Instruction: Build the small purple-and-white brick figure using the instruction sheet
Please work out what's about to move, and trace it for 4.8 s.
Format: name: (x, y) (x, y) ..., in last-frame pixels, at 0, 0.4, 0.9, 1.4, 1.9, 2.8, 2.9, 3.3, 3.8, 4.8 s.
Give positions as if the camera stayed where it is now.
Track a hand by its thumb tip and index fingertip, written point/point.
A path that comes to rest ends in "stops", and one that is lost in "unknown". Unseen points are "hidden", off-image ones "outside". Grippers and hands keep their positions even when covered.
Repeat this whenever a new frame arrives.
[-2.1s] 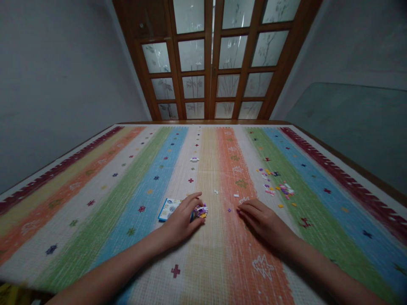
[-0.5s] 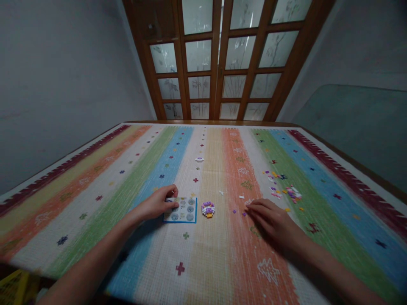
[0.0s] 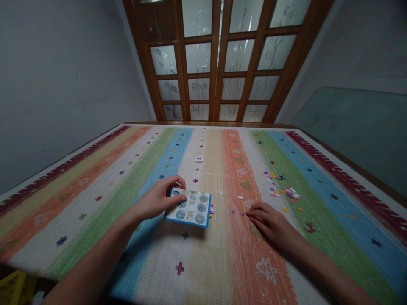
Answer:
blue-bordered instruction sheet: (189, 208) (191, 205) (193, 203) (194, 201) (195, 200) (190, 200) (189, 201) (176, 207) (176, 217) (168, 213)
left hand: (186, 197)/(183, 192) (189, 193)/(185, 189) (192, 191)/(186, 186) (192, 188)/(186, 183) (192, 188)/(186, 183) (189, 189)/(182, 184) (188, 189)/(182, 185) (176, 198)/(173, 195) (187, 208)/(186, 199) (214, 219)/(210, 211)
right hand: (251, 216)/(244, 217) (251, 216)/(247, 221) (252, 217)/(247, 220) (252, 217)/(247, 220) (252, 217)/(247, 221) (245, 220)/(239, 214) (244, 218)/(239, 217) (247, 216)/(244, 218) (228, 228)/(224, 231) (210, 209)/(205, 212)

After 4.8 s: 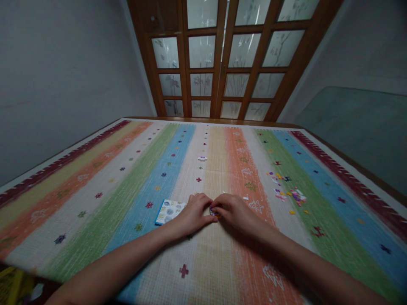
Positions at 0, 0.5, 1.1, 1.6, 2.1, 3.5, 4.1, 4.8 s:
left hand: (219, 220)/(214, 211) (218, 217)/(214, 211) (219, 216)/(214, 212) (218, 220)/(213, 212) (218, 219)/(216, 208) (211, 212)/(218, 209) stops
right hand: (215, 210)/(210, 212) (216, 210)/(210, 214) (215, 209)/(212, 214) (212, 210)/(215, 208) (213, 201)/(218, 201) (227, 206)/(224, 209) (223, 207)/(218, 209) (227, 211)/(218, 212)

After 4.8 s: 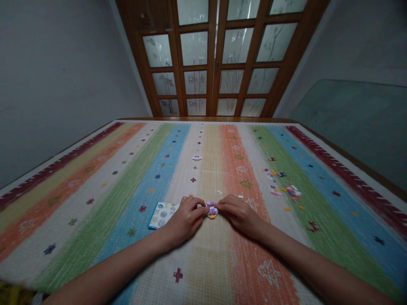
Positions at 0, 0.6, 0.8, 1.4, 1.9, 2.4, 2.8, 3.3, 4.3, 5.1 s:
blue-bordered instruction sheet: (165, 215) (165, 215) (165, 215) (165, 215) (168, 221) (201, 207) (202, 207) (195, 204) (191, 202) (194, 206)
left hand: (204, 214)/(211, 213) (203, 211)/(213, 208) (201, 211)/(209, 208) (185, 202)/(189, 192) (173, 212)/(167, 210) (206, 197)/(203, 191) (208, 195)/(210, 187) (199, 192)/(201, 185) (196, 190)/(197, 184) (198, 193)/(202, 186)
right hand: (221, 211)/(213, 212) (223, 211)/(214, 206) (224, 214)/(213, 210) (227, 210)/(218, 202) (233, 203)/(225, 200) (222, 215)/(225, 231) (226, 218)/(229, 236) (239, 192)/(233, 198) (223, 194)/(221, 199) (225, 201)/(221, 202)

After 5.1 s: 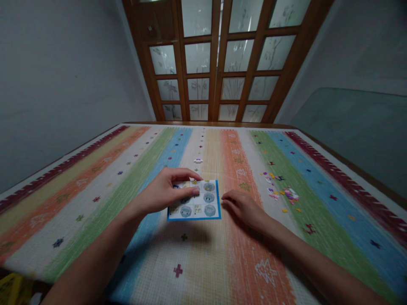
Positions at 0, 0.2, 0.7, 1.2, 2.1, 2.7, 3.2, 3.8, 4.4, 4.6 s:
blue-bordered instruction sheet: (195, 201) (194, 201) (192, 201) (188, 201) (176, 203) (176, 203) (176, 203) (174, 208) (180, 202) (181, 202)
left hand: (199, 191)/(202, 185) (199, 191)/(202, 185) (197, 191)/(200, 185) (193, 190)/(195, 185) (179, 193)/(181, 190) (180, 193)/(183, 190) (180, 194)/(183, 190) (180, 200)/(182, 197) (186, 192)/(191, 186) (187, 193)/(191, 187)
right hand: (224, 201)/(221, 203) (223, 202)/(222, 205) (220, 197)/(215, 197) (209, 198)/(206, 199) (206, 204)/(207, 207) (206, 205)/(206, 209) stops

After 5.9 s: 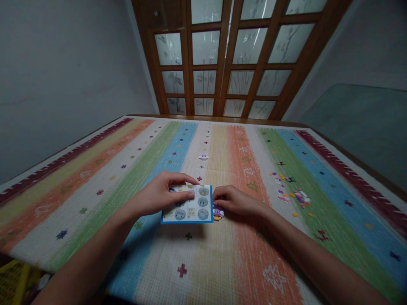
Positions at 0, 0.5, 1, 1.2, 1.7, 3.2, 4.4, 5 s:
blue-bordered instruction sheet: (188, 204) (177, 207) stops
left hand: (194, 195)/(198, 188) (178, 196)/(179, 190) (210, 218)/(215, 211) (211, 218)/(215, 211) (214, 216)/(215, 213) (212, 217)/(215, 213) (214, 217)/(219, 210) (213, 216)/(216, 210)
right hand: (214, 205)/(211, 209) (215, 204)/(212, 209) (214, 204)/(212, 208) (214, 204)/(212, 209) (215, 204)/(212, 209) (215, 206)/(213, 210) (239, 199)/(237, 203) (228, 200)/(224, 205)

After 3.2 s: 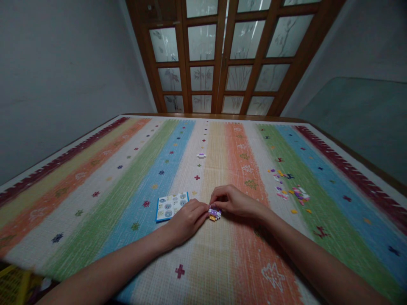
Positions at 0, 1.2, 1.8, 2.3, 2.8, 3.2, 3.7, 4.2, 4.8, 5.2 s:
tiny white brick: hidden (220, 193) (224, 198) (229, 201) (225, 201) (220, 206) hidden hidden hidden hidden
right hand: (213, 205)/(211, 209) (238, 197)/(235, 201) (226, 198)/(222, 203) (229, 199)/(228, 205) (226, 201)/(226, 206) (221, 206)/(218, 212) (222, 206)/(216, 213) (221, 205)/(216, 212) (221, 208)/(216, 212) (219, 208)/(217, 210)

